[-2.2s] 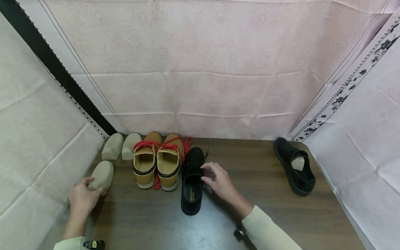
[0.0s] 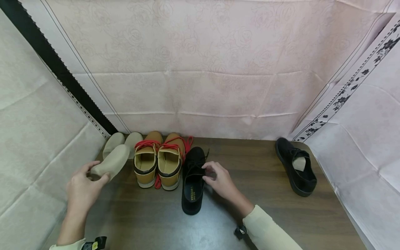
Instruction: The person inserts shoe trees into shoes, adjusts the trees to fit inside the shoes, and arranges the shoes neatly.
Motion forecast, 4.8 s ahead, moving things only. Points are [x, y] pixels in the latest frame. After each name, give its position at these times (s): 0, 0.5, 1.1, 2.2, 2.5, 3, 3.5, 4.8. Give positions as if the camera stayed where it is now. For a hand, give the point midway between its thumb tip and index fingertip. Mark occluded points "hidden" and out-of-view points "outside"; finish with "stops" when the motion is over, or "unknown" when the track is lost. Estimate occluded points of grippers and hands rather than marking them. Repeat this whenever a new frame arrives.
beige shoe tree: [112, 162] [120, 158] [139, 155] [167, 168] [173, 174] [178, 182] [182, 184] [190, 186]
left hand: [103, 167] [110, 162] [128, 159] [155, 165] [160, 170] [168, 176] [175, 179] [190, 186]

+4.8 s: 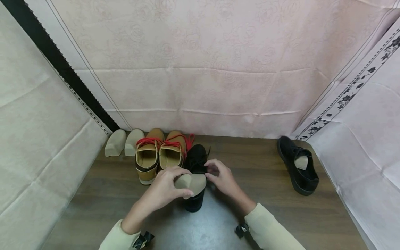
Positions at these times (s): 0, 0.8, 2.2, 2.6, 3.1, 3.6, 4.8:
beige shoe tree: [191, 184] [196, 186] [197, 181] [197, 180] [196, 178] [196, 177] [195, 175]
left hand: [191, 184] [194, 185] [198, 178] [197, 177] [195, 172] [195, 168] [192, 167]

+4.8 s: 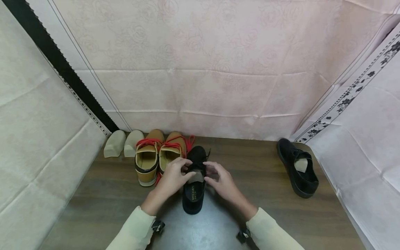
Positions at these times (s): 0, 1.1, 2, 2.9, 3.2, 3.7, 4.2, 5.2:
beige shoe tree: [196, 176] [196, 177] [196, 177] [208, 178] [212, 178] [219, 177] [228, 176] [248, 172]
black lace-up shoe: [194, 180] [194, 180] [196, 180] [207, 182] [211, 181] [218, 180] [226, 179] [244, 175]
left hand: [192, 169] [173, 162] [171, 163] [180, 163] [185, 164] [192, 165] [197, 166] [211, 167]
right hand: [202, 171] [189, 205] [193, 203] [207, 203] [212, 203] [219, 202] [227, 201] [250, 195]

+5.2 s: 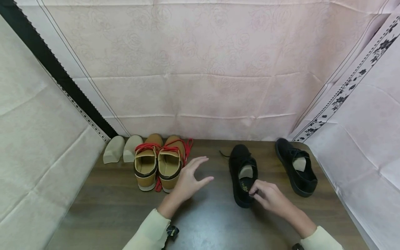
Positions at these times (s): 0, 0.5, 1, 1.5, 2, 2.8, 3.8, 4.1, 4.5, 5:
beige shoe tree: [246, 172] [256, 169] [266, 167] [275, 165] [279, 164] stops
black lace-up shoe: [243, 176] [253, 174] [263, 171] [271, 169] [275, 168] stops
left hand: [210, 169] [216, 169] [221, 169] [226, 170] [229, 170] [226, 170] [207, 170] [201, 169] [191, 168] [180, 172]
right hand: [250, 195] [261, 192] [271, 189] [279, 186] [287, 185] [287, 184] [259, 174] [250, 173] [241, 173] [229, 173]

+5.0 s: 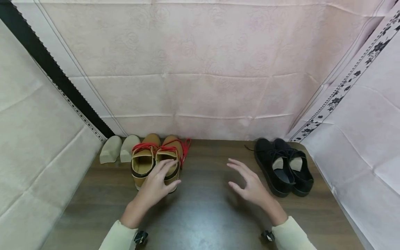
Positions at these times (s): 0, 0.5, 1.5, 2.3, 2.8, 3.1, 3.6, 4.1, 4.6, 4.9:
tan boot with red laces: [168, 162] [168, 162] [168, 164] [173, 164] [179, 165] [184, 166] [191, 166] [200, 168] [207, 168] [212, 168]
left hand: [178, 172] [171, 176] [168, 178] [173, 180] [180, 181] [184, 181] [192, 182] [200, 183] [209, 184] [214, 183]
right hand: [226, 173] [214, 180] [204, 184] [209, 182] [214, 179] [218, 179] [224, 180] [233, 180] [238, 179] [239, 178]

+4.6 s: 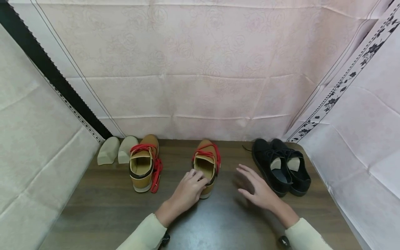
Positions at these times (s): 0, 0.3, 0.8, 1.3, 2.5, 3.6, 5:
tan boot with red laces: [205, 169] [210, 168] [216, 172] [220, 177] stops
left hand: [207, 184] [212, 183] [221, 190] [227, 197] [224, 197] [179, 168] [119, 147]
right hand: [236, 179] [237, 178] [237, 176] [231, 174] stops

